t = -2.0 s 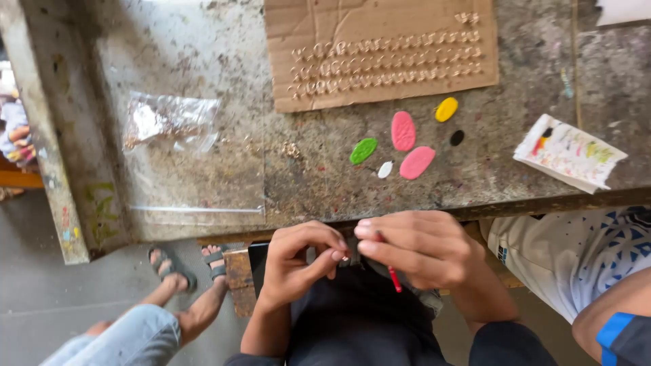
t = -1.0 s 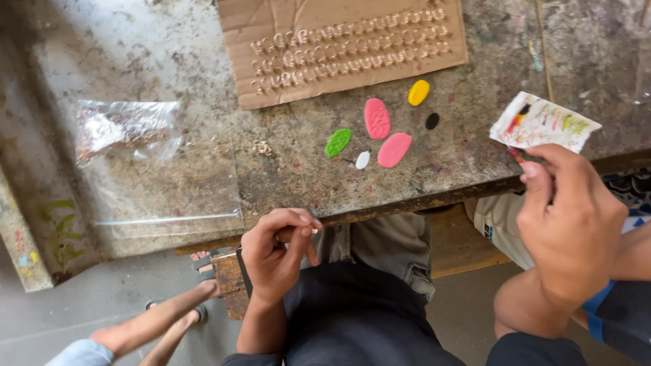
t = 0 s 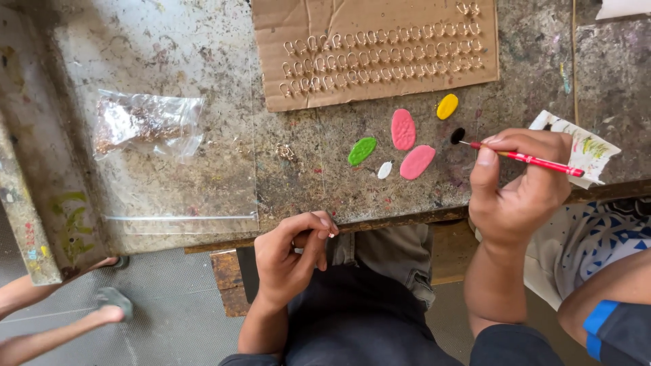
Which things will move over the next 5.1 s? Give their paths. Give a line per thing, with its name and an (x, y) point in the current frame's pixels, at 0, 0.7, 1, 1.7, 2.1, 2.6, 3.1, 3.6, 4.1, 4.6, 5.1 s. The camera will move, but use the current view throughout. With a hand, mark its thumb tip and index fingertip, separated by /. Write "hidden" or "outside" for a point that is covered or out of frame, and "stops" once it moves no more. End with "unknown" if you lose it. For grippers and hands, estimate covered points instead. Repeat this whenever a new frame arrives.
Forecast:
red needle-tipped painting tool: (523, 158) (521, 158) (517, 160) (516, 159) (521, 156) (515, 127) (507, 131) (511, 143) (513, 157) (513, 156) (402, 248)
right hand: (492, 146)/(499, 147) (487, 147)/(494, 146) (483, 150)/(491, 149) (481, 149)/(490, 148) (487, 143)/(494, 144) (479, 117)/(486, 117) (470, 118)/(478, 121) (491, 136)/(494, 138) (478, 145)/(488, 146) (477, 144)/(487, 145) (362, 245)/(369, 251)

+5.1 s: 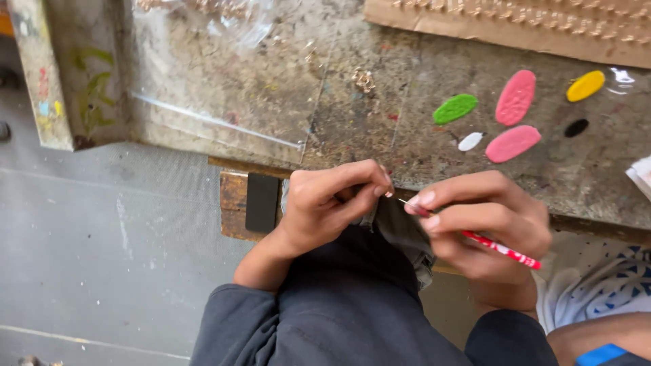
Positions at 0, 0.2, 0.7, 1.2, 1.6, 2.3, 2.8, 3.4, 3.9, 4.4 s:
red needle-tipped painting tool: (472, 235) (470, 235) (455, 231) (453, 230) (454, 230) (447, 236) (446, 235) (451, 235) stops
right hand: (421, 216)/(429, 226) (416, 206)/(431, 216) (409, 203)/(419, 210) (411, 204)/(418, 209) (411, 205)/(418, 210) (407, 212)/(417, 214) (406, 211)/(416, 216) (410, 212)/(420, 216) (408, 211)/(418, 216) (411, 216)/(423, 219)

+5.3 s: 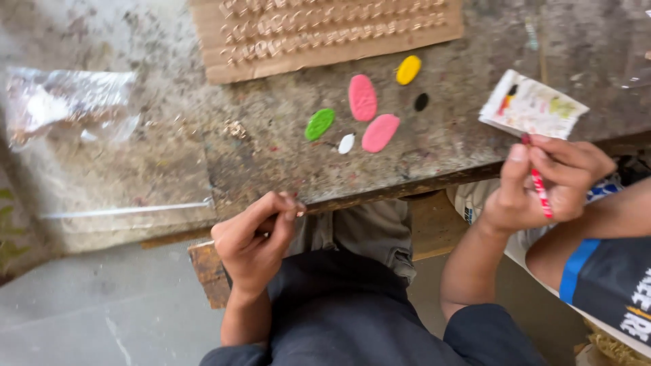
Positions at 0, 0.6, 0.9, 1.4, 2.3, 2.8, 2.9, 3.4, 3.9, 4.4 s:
red needle-tipped painting tool: (536, 175) (519, 191) (469, 170) (476, 90) (466, 88) (467, 90) (467, 90) (368, 221) (352, 225) (349, 225)
left hand: (287, 203)/(292, 207) (292, 217)/(289, 226) (295, 215)/(293, 220) (291, 210)/(293, 214) (291, 206)/(289, 209) (292, 207)/(292, 208) (292, 206)/(292, 208) (284, 202)/(284, 203) (286, 206)/(288, 206) (285, 205)/(289, 207)
right hand: (524, 146)/(531, 156) (516, 167)/(530, 175) (438, 152)/(456, 150) (431, 72)/(443, 77) (421, 76)/(437, 76) (422, 75)/(437, 77) (423, 75)/(435, 78) (329, 224)/(334, 224) (318, 220)/(324, 221) (314, 224)/(322, 217)

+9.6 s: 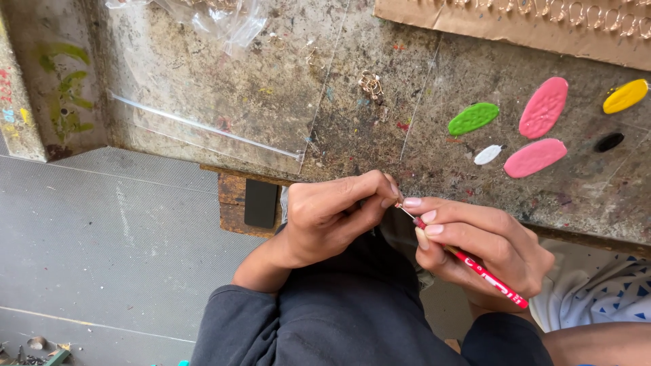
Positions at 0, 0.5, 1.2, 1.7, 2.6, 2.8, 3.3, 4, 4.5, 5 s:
red needle-tipped painting tool: (464, 257) (464, 258) (465, 257) (464, 258) (464, 257) (468, 258) (515, 278) outside outside outside
left hand: (385, 196)/(388, 198) (384, 197)/(389, 201) (385, 197)/(388, 198) (386, 197)/(389, 199) (386, 196)/(388, 200) (385, 199)/(388, 198) (382, 204)/(389, 197) (384, 199)/(385, 212) (386, 198)/(386, 210) (387, 197)/(390, 207)
right hand: (419, 237)/(433, 233) (420, 237)/(434, 232) (421, 236)/(435, 232) (420, 236)/(433, 233) (421, 236)/(435, 234) (422, 239)/(439, 237) (481, 241)/(487, 245) outside outside outside

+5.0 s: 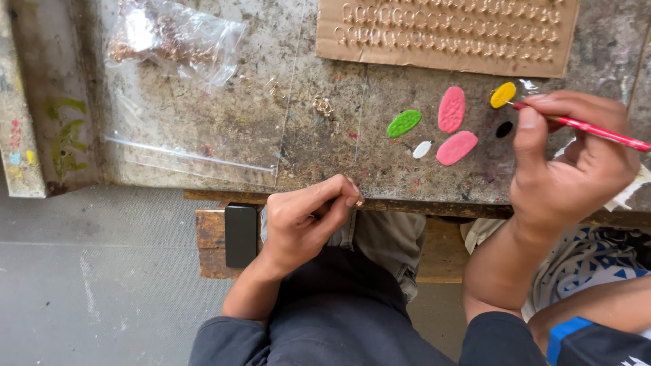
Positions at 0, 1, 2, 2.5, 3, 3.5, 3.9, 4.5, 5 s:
red needle-tipped painting tool: (576, 124) (424, 212) (447, 216) (562, 234) (575, 216) (565, 221) stops
small gold earring: (359, 202) (358, 202) (359, 203) (361, 206) (372, 204) (454, 85) outside outside outside
left hand: (348, 193)/(352, 200) (350, 195)/(352, 194) (349, 197)/(352, 194) (351, 197)/(353, 207) (366, 193)/(369, 208) (417, 184)/(411, 177) outside outside outside
right hand: (531, 101)/(538, 104) (378, 199)/(387, 201) (399, 208)/(410, 205) (545, 207)/(564, 215) (583, 185)/(571, 204) (573, 205)/(574, 208) (580, 199)/(572, 206) stops

